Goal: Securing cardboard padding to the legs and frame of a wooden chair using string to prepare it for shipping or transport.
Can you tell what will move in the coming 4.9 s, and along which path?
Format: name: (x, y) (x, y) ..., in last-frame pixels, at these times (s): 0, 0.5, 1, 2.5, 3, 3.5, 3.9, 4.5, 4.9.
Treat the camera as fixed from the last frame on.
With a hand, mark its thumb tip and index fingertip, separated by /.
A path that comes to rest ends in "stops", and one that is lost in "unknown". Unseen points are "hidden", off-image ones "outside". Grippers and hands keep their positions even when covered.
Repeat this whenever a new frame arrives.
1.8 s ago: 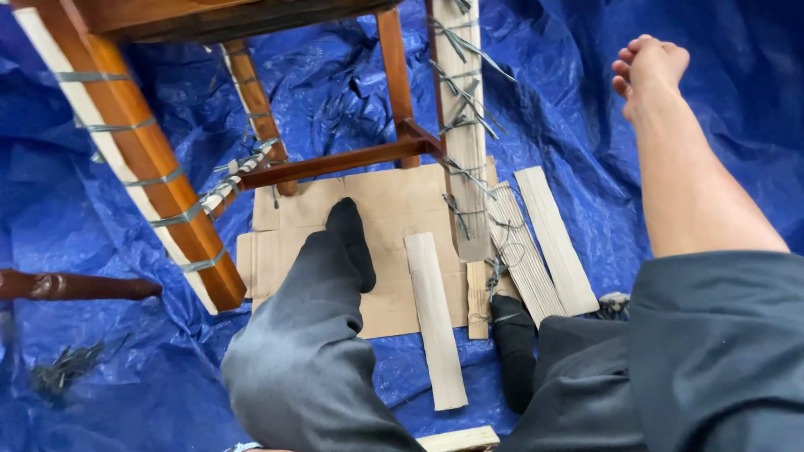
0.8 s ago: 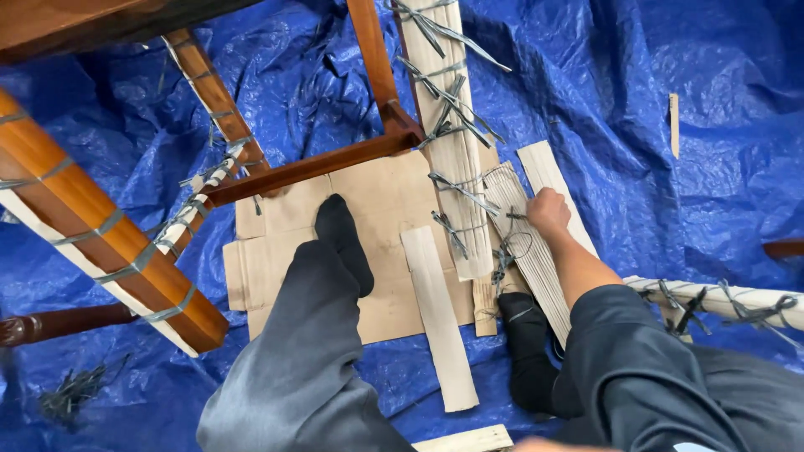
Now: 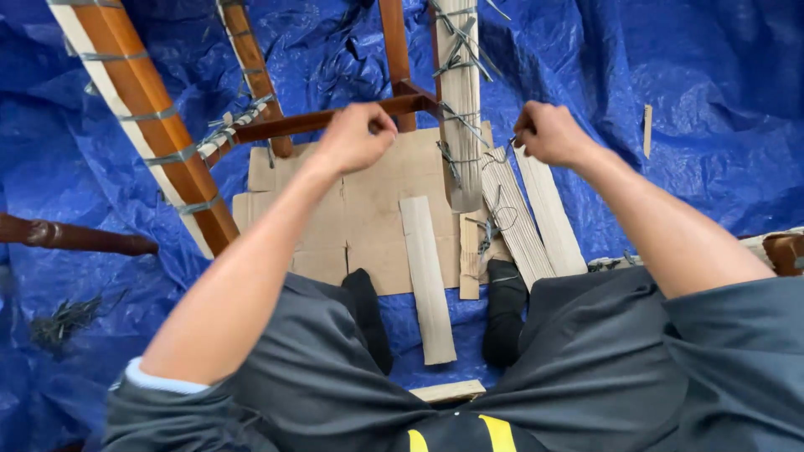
short piece of grey string: (514, 139) (493, 180) (493, 170) (461, 172) (449, 175) (452, 184) (458, 178) (449, 165) (459, 170)
left hand: (389, 135)/(389, 131) (447, 184)/(454, 163) (435, 173)/(428, 181) (462, 187)/(452, 189) (446, 172)/(452, 168) (446, 172)/(444, 176) (455, 168)/(456, 192) (442, 166)/(443, 169) (438, 161)/(438, 164)
right hand: (522, 131)/(521, 129) (492, 163)/(484, 161) (534, 182)/(525, 180) (462, 178)/(459, 171) (458, 177)/(459, 178) (460, 187)/(459, 180) (462, 184)/(468, 176) (478, 180)/(481, 174) (488, 181)/(489, 178)

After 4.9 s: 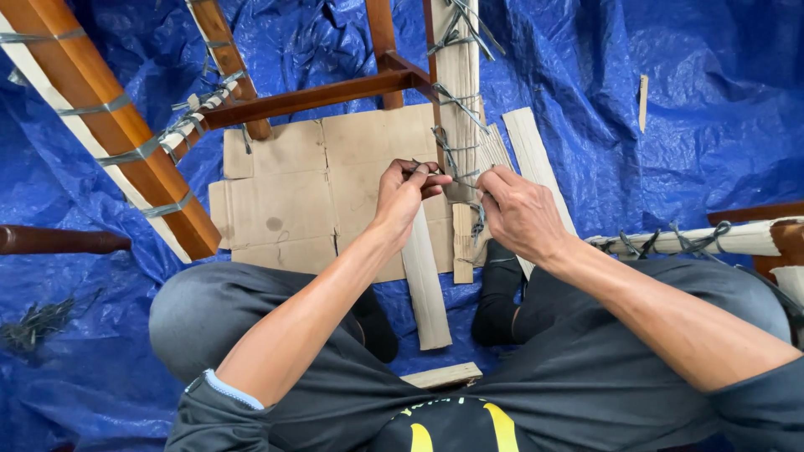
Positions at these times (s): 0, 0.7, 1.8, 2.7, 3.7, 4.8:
left hand: (425, 165)/(425, 168) (448, 176)/(442, 177) (447, 189)/(439, 186) (441, 183)/(445, 175) (452, 185)/(448, 178) (446, 182)/(449, 173)
right hand: (483, 194)/(484, 191) (457, 181)/(461, 170) (451, 175)/(454, 170) (451, 179)/(455, 181) (462, 191)/(465, 178) (467, 188)/(464, 182)

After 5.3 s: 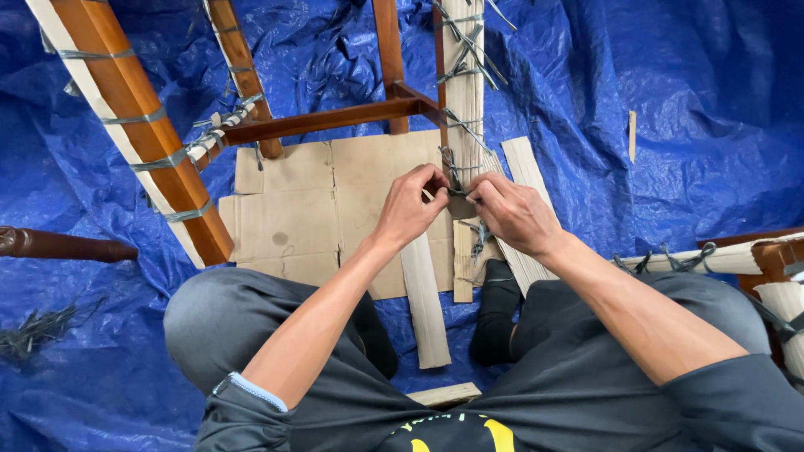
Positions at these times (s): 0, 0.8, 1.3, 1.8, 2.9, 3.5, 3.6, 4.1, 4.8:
wooden chair with cardboard padding: (270, 73) (270, 73) (270, 73) (270, 73) (270, 73) (270, 73) (270, 73) (270, 73) outside
short piece of grey string: (457, 193) (468, 245) stops
left hand: (444, 189)/(443, 185) (350, 139)/(350, 124) (351, 156)/(354, 154) (329, 178)/(324, 169) (302, 175)/(298, 168) (300, 173)/(295, 167) (301, 171)/(296, 166) (197, 89)/(200, 77) (188, 195)/(119, 188)
right hand: (478, 206)/(479, 198) (550, 142)/(566, 121) (486, 209)/(491, 200) (438, 228)/(435, 219) (418, 243)/(426, 234) (422, 251)/(430, 241) (422, 252)/(429, 242) (426, 242)/(422, 228) outside

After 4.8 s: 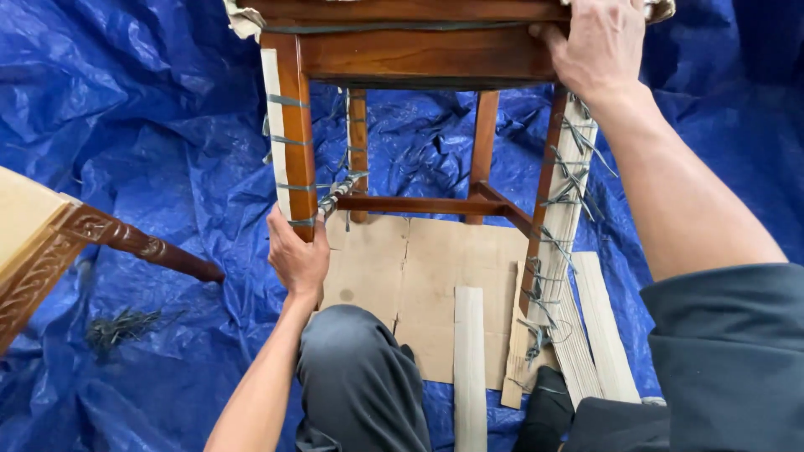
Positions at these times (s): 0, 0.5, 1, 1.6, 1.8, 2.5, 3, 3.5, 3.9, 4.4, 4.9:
wooden chair with cardboard padding: (421, 100) (427, 112) (430, 118) (436, 127) (435, 131) (438, 124) (437, 134) (436, 141) (433, 141) (436, 146) (439, 145)
left hand: (321, 218)/(280, 202) (327, 236)/(283, 221) (335, 250)/(296, 235) (315, 249)/(268, 230) (304, 199)/(260, 168) (411, 128)/(388, 104) (403, 108)/(377, 99) (401, 85)/(384, 84) (425, 76)/(406, 65) (430, 85)/(410, 70) (444, 71)/(421, 30)
right hand: (539, 37)/(565, 8) (550, 63)/(571, 45) (565, 90)/(587, 68) (570, 116)/(592, 85) (569, 116)/(590, 89) (562, 129)/(584, 104) (557, 137)/(582, 104) (555, 145)/(575, 118) (556, 147)/(572, 119) (560, 154)/(573, 124) (558, 159)/(575, 127)

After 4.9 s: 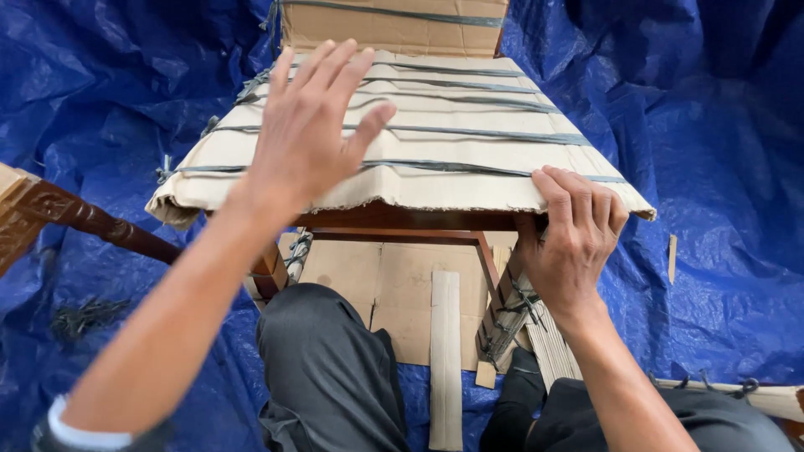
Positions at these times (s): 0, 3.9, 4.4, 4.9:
wooden chair with cardboard padding: (400, 169) (436, 176) (444, 178) (454, 182)
left hand: (388, 108)/(364, 55) (290, 72)/(313, 83) unknown

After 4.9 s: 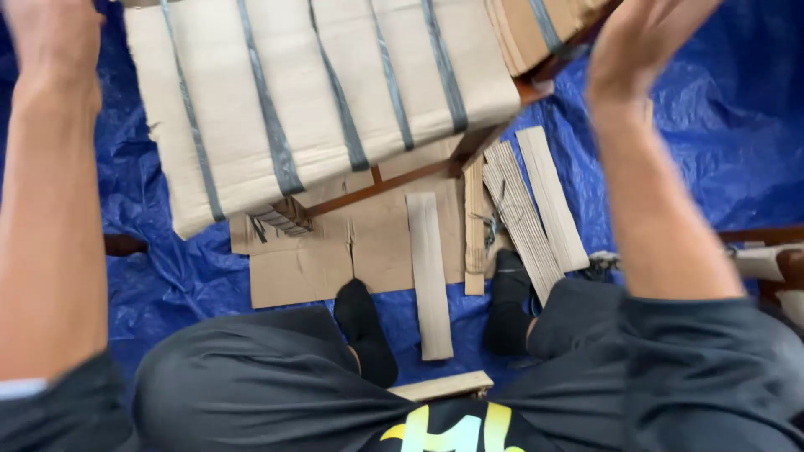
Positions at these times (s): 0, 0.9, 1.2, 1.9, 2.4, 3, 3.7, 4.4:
creased cardboard strip: (523, 220) (508, 187) (528, 169) (444, 179) (422, 166) (411, 162) (433, 185) (452, 194)
creased cardboard strip: hidden hidden hidden hidden hidden hidden (429, 178) (440, 192)

